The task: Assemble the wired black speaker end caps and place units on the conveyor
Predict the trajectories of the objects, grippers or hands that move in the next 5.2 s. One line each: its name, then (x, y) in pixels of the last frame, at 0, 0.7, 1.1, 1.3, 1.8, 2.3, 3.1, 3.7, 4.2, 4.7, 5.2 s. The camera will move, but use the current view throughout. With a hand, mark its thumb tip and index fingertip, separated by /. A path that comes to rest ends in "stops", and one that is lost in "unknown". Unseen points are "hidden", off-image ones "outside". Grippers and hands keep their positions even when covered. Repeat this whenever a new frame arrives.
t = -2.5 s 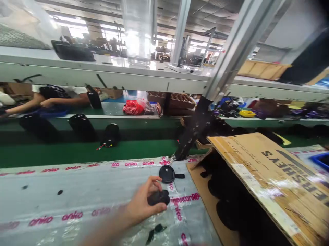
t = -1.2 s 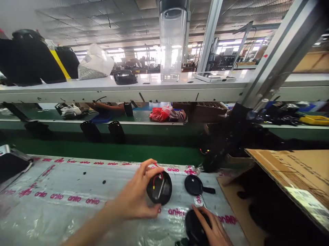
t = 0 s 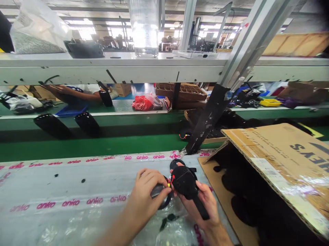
round black end cap with strap: (185, 182) (182, 181) (182, 181) (179, 183) (180, 182) (181, 182) (180, 186) (177, 183) (171, 192) (165, 195) (164, 194)
left hand: (168, 186)/(167, 188) (166, 183)/(169, 183) (166, 184)/(170, 185) (167, 185)/(168, 185) (156, 192)/(165, 199) (155, 193)/(167, 198) (166, 187)/(172, 187) (165, 191)/(164, 193) (157, 194)/(166, 194) (156, 183)/(165, 182) (153, 183)/(166, 178)
right hand: (194, 177)/(177, 169) (187, 185)/(180, 162) (190, 191)/(175, 167) (185, 193)/(174, 168) (187, 189)/(177, 168) (187, 186)/(179, 167) (181, 196)/(178, 169) (182, 193)/(177, 167) (163, 221)/(168, 174) (161, 220)/(163, 175) (182, 190)/(176, 177)

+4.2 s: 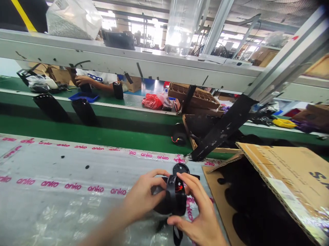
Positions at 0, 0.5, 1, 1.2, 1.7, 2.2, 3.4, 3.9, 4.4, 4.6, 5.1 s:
black cylindrical speaker body with wires: (164, 197) (165, 196) (171, 192) (177, 188) (179, 187) (184, 187) (163, 199) (162, 199) (159, 201) (151, 181) (119, 114)
round black end cap with strap: (178, 195) (171, 197) (169, 196) (169, 197) (168, 198) (169, 196) (169, 200) (169, 201) (169, 199) (159, 173) (119, 109)
left hand: (161, 194)/(171, 196) (163, 183)/(172, 184) (160, 182)/(172, 180) (158, 185)/(169, 178) (152, 188)/(158, 185) (159, 181)/(168, 179) (164, 187)/(174, 180) (162, 181)/(175, 185) (158, 235)/(161, 177) (160, 202)/(159, 170) (124, 117)/(121, 115)
right hand: (168, 223)/(177, 176) (164, 222)/(172, 176) (188, 195)/(181, 181) (183, 196)/(179, 183) (182, 199)/(179, 192) (180, 196)/(178, 189) (179, 204)/(179, 191) (180, 207)/(179, 192) (190, 189)/(190, 179) (179, 183)/(181, 171) (182, 182)/(181, 173)

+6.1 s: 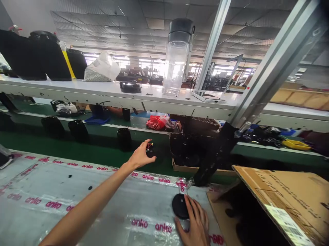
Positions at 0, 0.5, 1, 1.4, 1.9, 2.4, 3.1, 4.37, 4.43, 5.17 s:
round black end cap with strap: (181, 206) (187, 215) stops
black cylindrical speaker body with wires: (151, 150) (166, 241) (164, 234) (167, 235) (169, 234) (170, 232) (170, 229) (166, 234) (165, 234) (163, 233)
left hand: (155, 158)/(154, 142) outside/(161, 206) (163, 219)/(170, 209) (172, 218)/(175, 213) (172, 217)/(170, 201) (171, 218)/(173, 205) (173, 217)/(175, 208) (163, 211)/(159, 215) (162, 210)/(159, 215) (171, 211)/(173, 216)
right hand: (179, 214)/(186, 197) (190, 230)/(192, 201) outside/(173, 219) (173, 207)/(172, 212) (174, 210)/(168, 211) (173, 211)/(168, 213) (173, 210)/(171, 218) (173, 214)/(175, 227) (173, 213)/(174, 227) (186, 215)/(175, 226)

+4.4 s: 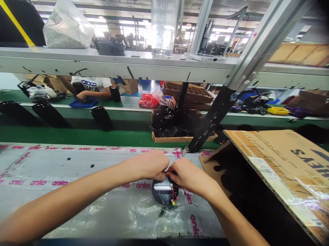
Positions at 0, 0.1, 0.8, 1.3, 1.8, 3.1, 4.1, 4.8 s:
black cylindrical speaker body with wires: (165, 189) (164, 190) (164, 188) (164, 189) (165, 193) (163, 190) (169, 180) (168, 182)
left hand: (161, 174)/(158, 177) (161, 173)/(158, 177) (169, 172)/(170, 176) (161, 170)/(154, 173) (158, 174)/(153, 181) (142, 183)/(147, 174) (166, 192)/(172, 192) (170, 191)/(169, 194)
right hand: (170, 175)/(173, 183) (170, 174)/(171, 183) (181, 174)/(172, 183) (175, 178)/(174, 182) (177, 202)/(172, 181) (157, 202)/(164, 175) (180, 194)/(173, 190) (173, 191)/(174, 196)

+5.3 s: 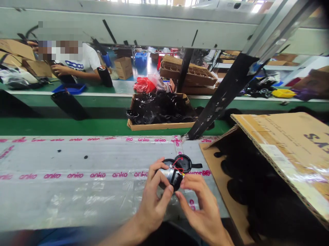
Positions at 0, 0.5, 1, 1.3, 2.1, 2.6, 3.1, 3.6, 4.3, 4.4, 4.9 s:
black cylindrical speaker body with wires: (170, 176) (167, 175) (167, 176) (166, 177) (163, 164) (162, 160) (163, 177) (165, 178) (162, 173) (162, 174) (162, 176)
left hand: (169, 184)/(169, 188) (168, 189)/(167, 188) (162, 193)/(164, 198) (162, 187)/(158, 194) (160, 172)/(156, 149) (162, 161)/(157, 144) (161, 186)/(155, 162) (159, 183)/(158, 161) (156, 186)/(157, 185) (156, 186)/(158, 185) (172, 162)/(174, 167)
right hand: (180, 190)/(178, 188) (176, 190)/(168, 190) (179, 195)/(169, 194) (187, 181)/(184, 167) (163, 172)/(166, 146) (165, 161)/(170, 147) (170, 184)/(172, 163) (169, 183)/(172, 163) (191, 178)/(187, 179) (188, 174)/(181, 176) (180, 176)/(173, 177)

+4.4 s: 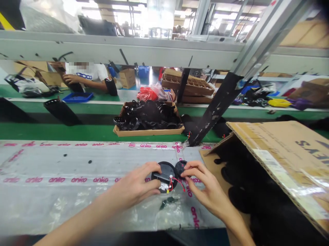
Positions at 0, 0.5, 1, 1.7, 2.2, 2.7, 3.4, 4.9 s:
round black end cap with strap: (181, 169) (182, 169) (183, 171) (181, 170) (181, 170) (182, 171) (189, 188) (191, 187)
black cylindrical speaker body with wires: (164, 178) (164, 180) (163, 181) (163, 180) (163, 181) (166, 183) (170, 188) (169, 182)
left hand: (159, 189)/(160, 189) (173, 166)/(175, 171) (166, 163)/(166, 171) (164, 161)/(163, 166) (166, 162)/(163, 165) unknown
right hand: (188, 178)/(182, 180) (181, 180)/(174, 181) (188, 180)/(180, 161) (185, 179)/(178, 159) (184, 179)/(179, 159) (183, 181)/(178, 159) (203, 180)/(181, 176) (206, 193)/(188, 167)

